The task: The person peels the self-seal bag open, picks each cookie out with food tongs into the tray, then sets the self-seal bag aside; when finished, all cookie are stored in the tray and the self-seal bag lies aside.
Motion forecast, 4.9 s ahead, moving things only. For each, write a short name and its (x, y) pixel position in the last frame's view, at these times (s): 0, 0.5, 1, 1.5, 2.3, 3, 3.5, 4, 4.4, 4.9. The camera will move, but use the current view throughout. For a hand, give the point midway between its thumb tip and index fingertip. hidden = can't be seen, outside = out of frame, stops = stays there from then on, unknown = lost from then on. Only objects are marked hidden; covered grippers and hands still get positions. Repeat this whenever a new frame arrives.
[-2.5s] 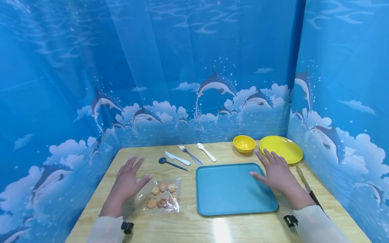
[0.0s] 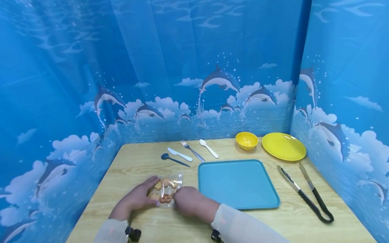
right hand: (177, 203) (186, 200) (185, 198) (179, 188) (187, 184) (187, 183) (186, 192) stops

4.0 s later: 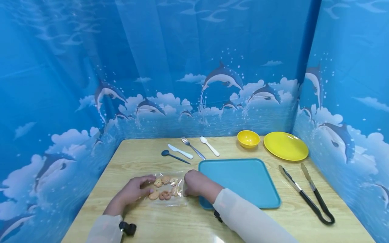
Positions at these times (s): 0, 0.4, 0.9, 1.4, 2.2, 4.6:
right hand: (186, 191) (186, 191) (186, 191) (186, 192) (186, 191) (307, 198)

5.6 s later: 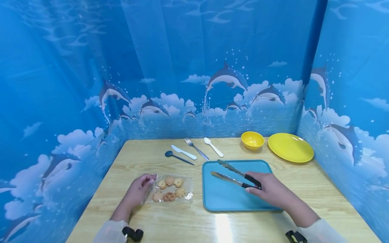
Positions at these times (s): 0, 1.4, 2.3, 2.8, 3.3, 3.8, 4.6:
black-handled metal tongs: (244, 180) (202, 183) (205, 182) (234, 179) (238, 178) (234, 179) (201, 183)
pale yellow swirl cookie: (178, 182) (178, 182) (183, 180) (210, 171) (214, 171) stops
right hand: (245, 181) (201, 185) (206, 183) (233, 180) (237, 179) (233, 181) (201, 186)

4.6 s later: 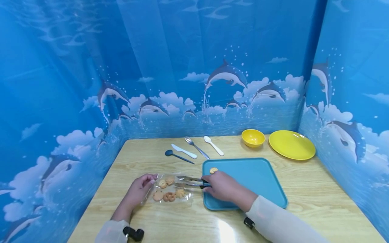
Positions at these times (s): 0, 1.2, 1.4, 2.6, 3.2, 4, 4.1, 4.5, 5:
black-handled metal tongs: (201, 183) (194, 182) (193, 182) (194, 184) (201, 183) (249, 176) (254, 178) (258, 178) (259, 179)
orange-brown swirl cookie: (170, 181) (170, 181) (170, 181) (172, 183) (178, 181) (224, 166) (230, 166) (234, 167) (226, 165)
right hand: (201, 186) (194, 184) (193, 185) (194, 186) (201, 184) (249, 178) (255, 179) (259, 180) (260, 180)

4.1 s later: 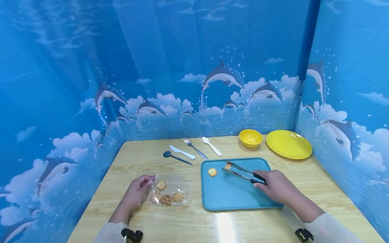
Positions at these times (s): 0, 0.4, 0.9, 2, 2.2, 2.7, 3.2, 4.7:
black-handled metal tongs: (252, 178) (255, 178) (257, 178) (248, 173) (249, 173) (252, 176) (255, 181) (217, 188)
orange-brown swirl cookie: (228, 166) (232, 167) (224, 165) (226, 164) (226, 164) (228, 164) (231, 169) (233, 172)
right hand: (252, 178) (257, 179) (258, 179) (249, 175) (250, 175) (253, 177) (255, 184) (217, 189)

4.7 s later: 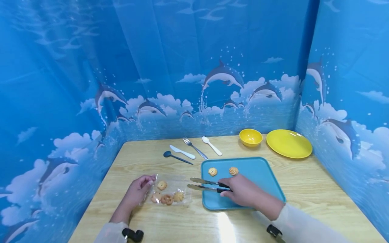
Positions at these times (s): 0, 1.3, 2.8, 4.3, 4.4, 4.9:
black-handled metal tongs: (217, 187) (184, 184) (257, 177) (268, 183) (259, 185) (217, 190)
pale yellow swirl cookie: (162, 185) (161, 184) (229, 165) (253, 170) stops
right hand: (218, 189) (186, 187) (259, 179) (269, 185) (260, 187) (219, 191)

